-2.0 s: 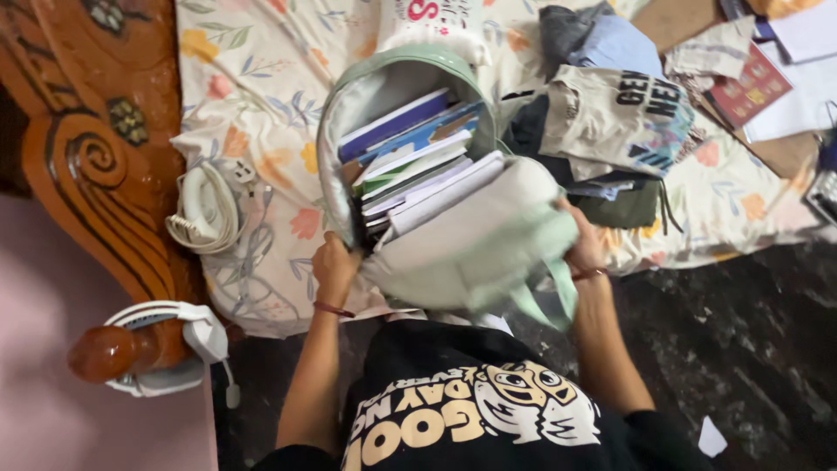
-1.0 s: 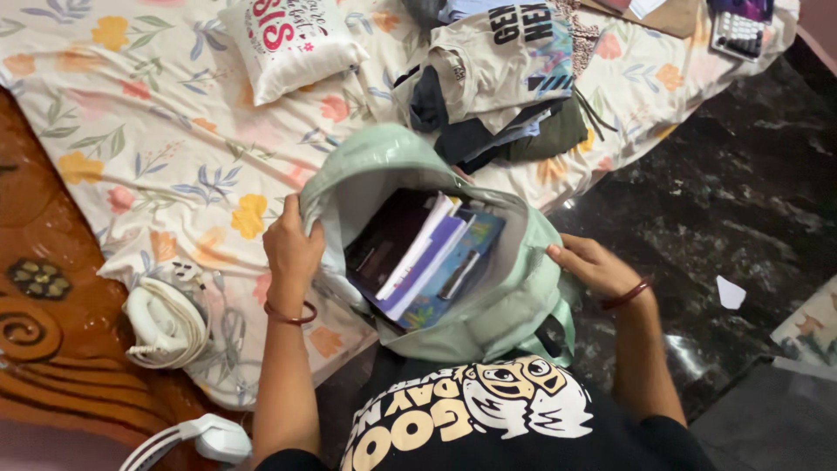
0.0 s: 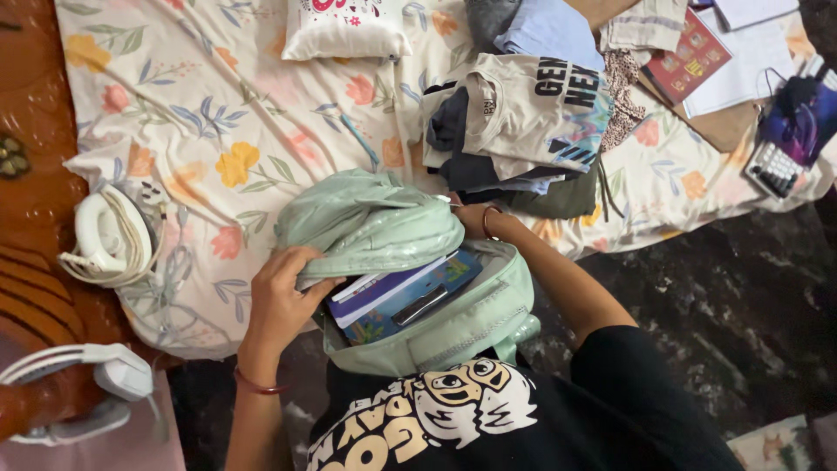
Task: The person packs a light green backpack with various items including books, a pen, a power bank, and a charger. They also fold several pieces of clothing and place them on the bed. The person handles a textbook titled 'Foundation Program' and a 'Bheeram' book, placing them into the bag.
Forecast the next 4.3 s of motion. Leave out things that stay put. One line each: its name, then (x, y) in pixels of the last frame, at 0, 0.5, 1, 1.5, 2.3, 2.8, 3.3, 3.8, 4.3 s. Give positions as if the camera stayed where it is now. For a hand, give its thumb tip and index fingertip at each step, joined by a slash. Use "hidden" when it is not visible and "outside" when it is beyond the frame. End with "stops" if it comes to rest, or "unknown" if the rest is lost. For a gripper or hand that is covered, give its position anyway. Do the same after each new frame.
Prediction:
light green backpack: (405, 268) (420, 266) (407, 268) (407, 273) (419, 179) (451, 166) stops
white SIS cushion: (347, 24) (347, 24) (347, 24) (347, 24) (347, 24) (347, 24) (347, 24) outside outside
grey-blue pen: hidden hidden hidden hidden hidden hidden hidden (688, 1) outside
left hand: (339, 278)/(318, 257) (349, 300)/(335, 283) (347, 293)/(336, 280) (311, 232)/(300, 237) (438, 193)/(425, 203) (479, 143)/(468, 150) (402, 84)/(398, 98) (302, 48)/(308, 71) (217, 39)/(213, 45)
right hand: (450, 226)/(443, 208) (505, 222)/(509, 225) (499, 243)/(508, 244) (485, 214)/(475, 230) (452, 61)/(454, 65) (636, 73)/(641, 72) (657, 85)/(665, 92) (675, 8)/(671, 6) outside

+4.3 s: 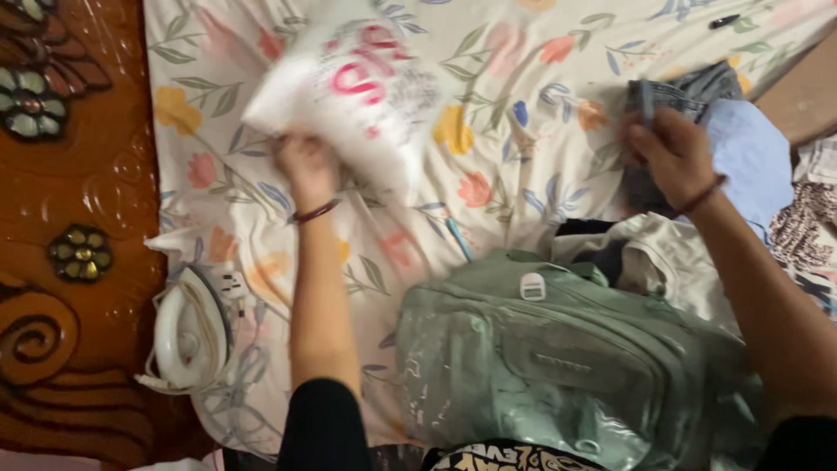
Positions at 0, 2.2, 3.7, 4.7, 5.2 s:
light green backpack: (569, 360) (569, 360) (569, 360) (569, 360) (545, 403)
white SIS cushion: (353, 98) (169, 102) (147, 152) stops
grey-blue pen: (646, 107) (413, 62) hidden hidden (509, 197)
white paper sheet: hidden hidden (400, 157) (663, 276) outside
left hand: (298, 134)/(292, 141) (221, 19)/outside (418, 228)/(410, 207) (571, 366)/(538, 302) (713, 431)/(704, 391)
right hand: (634, 131)/(629, 129) (419, 63)/(410, 50) (473, 194)/(475, 171) (814, 367)/(813, 351) outside

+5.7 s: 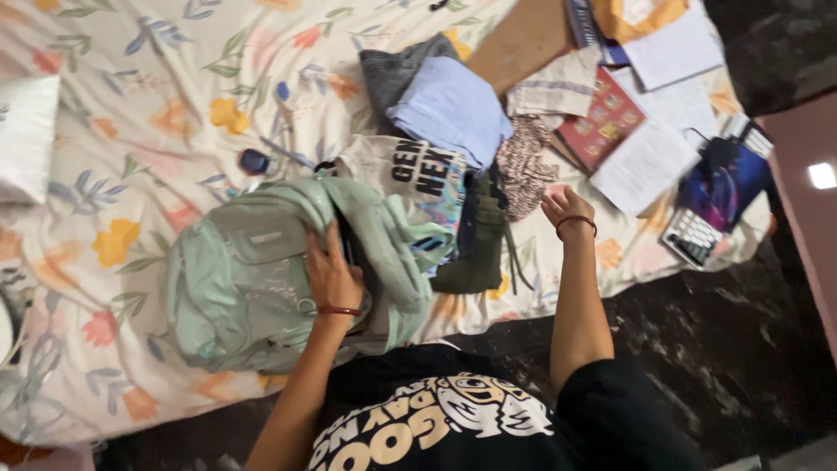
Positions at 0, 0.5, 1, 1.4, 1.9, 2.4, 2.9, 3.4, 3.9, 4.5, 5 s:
light green backpack: (298, 272) (339, 272) (287, 262) stops
grey-blue pen: (288, 153) (288, 153) (288, 153) (293, 134) (283, 150) (313, 105) (236, 65) (407, 236) (610, 374) (668, 368) (638, 292)
teal pen: hidden hidden hidden hidden (253, 160) (238, 169) (212, 184) (360, 298) (523, 403) (590, 403) (578, 337)
small dark blue earbud case: (254, 162) (254, 162) (254, 162) (254, 162) (263, 161) (263, 164) (219, 135) (381, 255) (551, 363) (612, 361) (573, 285)
left hand: (355, 268)/(332, 220) (338, 307)/(336, 262) (253, 188)/(256, 190) (278, 194)/(261, 191) (276, 154)/(262, 151) (287, 183)/(278, 165) (258, 116)/(273, 120) (403, 212)/(418, 206) (549, 312)/(555, 315) (602, 327)/(604, 332) (613, 313)/(605, 301)
right hand: (568, 182)/(564, 185) (373, 175)/(371, 152) (305, 152)/(310, 145) (304, 148)/(305, 139) (288, 169)/(303, 168) (305, 128)/(317, 126) (249, 101)/(253, 92) (402, 230)/(404, 201) (606, 370)/(601, 348) (645, 364)/(645, 349) (610, 283)/(599, 304)

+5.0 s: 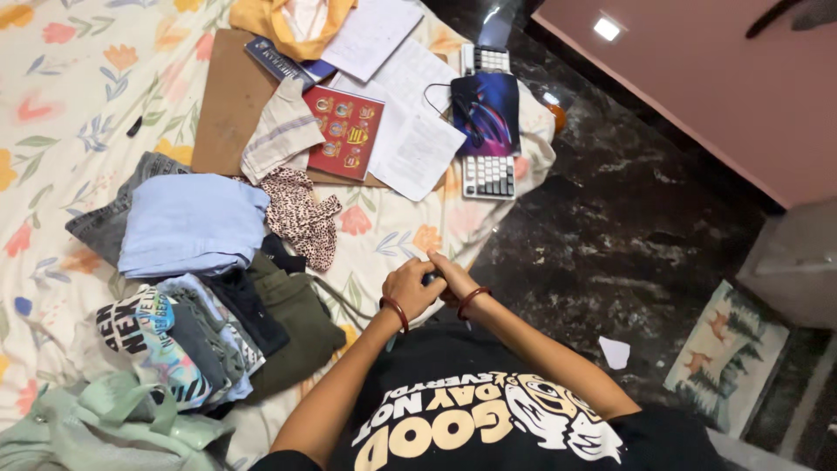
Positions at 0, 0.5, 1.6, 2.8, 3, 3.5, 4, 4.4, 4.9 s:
grey-blue pen: (426, 262) (445, 238) (434, 180) stops
teal pen: (391, 340) (375, 265) (427, 181) stops
small dark blue earbud case: (388, 280) (380, 240) (375, 191) (388, 211) (383, 205) (373, 189) stops
Bheeram notebook: (373, 33) (373, 33) (373, 33) (371, 112) (373, 112) (398, 131) (418, 93) (344, 106) (335, 126)
red college book: (343, 132) (343, 132) (357, 118) (335, 57) stops
beige striped cloth: (281, 131) (281, 131) (281, 131) (281, 131) (281, 131) (281, 131) (270, 80) (255, 79) (255, 79)
left hand: (444, 281)/(437, 272) (383, 220)/(361, 229) (354, 150)/(342, 165) (388, 177)/(392, 187) (380, 171)/(379, 174) (365, 151)/(359, 143) (314, 102)/(277, 96) (307, 136)/(299, 151) (331, 156)/(318, 160)
right hand: (434, 251)/(437, 275) (433, 200)/(432, 216) (378, 111)/(404, 112) (402, 107)/(395, 129) (369, 112)/(361, 99) (422, 122)/(414, 110) (441, 83)/(438, 72) (364, 88)/(366, 79) (360, 95)/(359, 85)

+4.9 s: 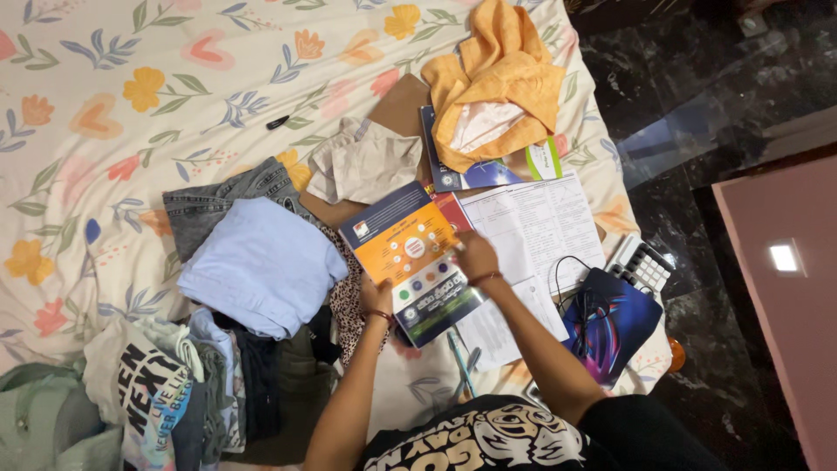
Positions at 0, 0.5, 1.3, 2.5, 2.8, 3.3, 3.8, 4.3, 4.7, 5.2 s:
white paper sheet: (504, 327) (504, 327) (504, 327) (504, 327) (504, 327) (504, 327) (510, 339) (507, 238) (421, 261) (436, 273)
Bheeram notebook: (492, 165) (505, 175) (426, 285) (458, 444) (458, 444) (458, 444) (458, 444) (458, 444) (458, 444) (493, 456)
red college book: (451, 212) (451, 212) (451, 212) (451, 212) (451, 212) (451, 212) (451, 212) (451, 212) (451, 212) (476, 231)
green Allen folder with papers: (536, 229) (536, 229) (535, 251) (583, 205) (594, 340) (456, 279) (434, 268) (434, 269) (428, 261) (441, 278)
left hand: (389, 278)/(375, 269) (418, 282)/(385, 259) (414, 303)/(368, 274) (402, 245)/(394, 228) (517, 316)/(489, 255) (422, 281)/(417, 270) (405, 288)/(370, 257) (397, 274)/(392, 282) (416, 289)/(397, 288) (426, 299)/(404, 288)
right hand: (455, 248)/(461, 235) (474, 166)/(466, 172) (463, 245)/(484, 234) (640, 222)/(642, 206) (617, 241)/(596, 227) (561, 226)/(533, 213) (524, 317)/(547, 291) (547, 288)/(524, 261) (433, 307)/(436, 280) (468, 282)/(480, 275)

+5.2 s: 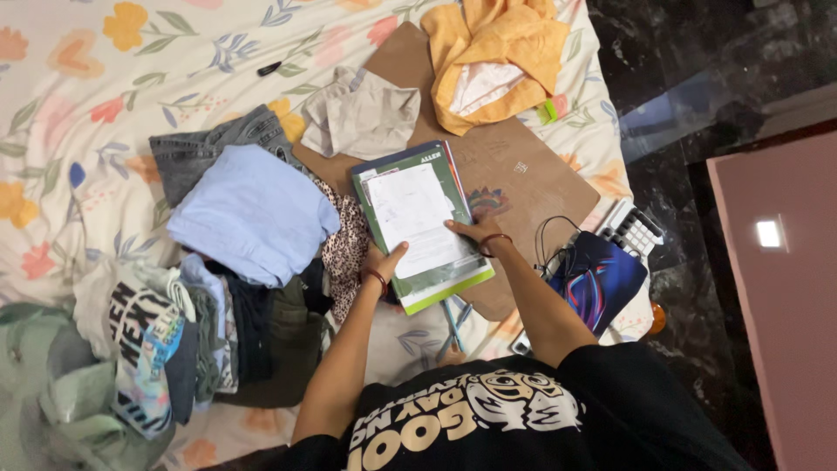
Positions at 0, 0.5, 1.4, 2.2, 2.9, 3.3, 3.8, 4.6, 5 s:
light green backpack: (59, 392) (59, 392) (59, 392) (59, 392) (59, 392) (59, 392) (29, 375) outside outside
white paper sheet: (416, 218) (440, 251) outside outside outside outside outside outside outside
Bheeram notebook: (449, 290) hidden outside outside hidden outside outside outside hidden
red college book: (455, 170) hidden hidden hidden outside outside outside hidden hidden
green Allen folder with papers: (421, 222) (439, 236) (255, 468) outside outside (315, 456) (263, 442) (36, 436) (15, 443)
left hand: (407, 244)/(385, 236) (419, 273)/(396, 255) outside outside outside outside outside outside outside
right hand: (449, 226)/(461, 222) (471, 251)/(472, 232) (333, 446)/(310, 385) outside (363, 463)/(346, 423) (382, 443)/(371, 405) outside (59, 428)/(72, 377) (14, 450)/(29, 393)

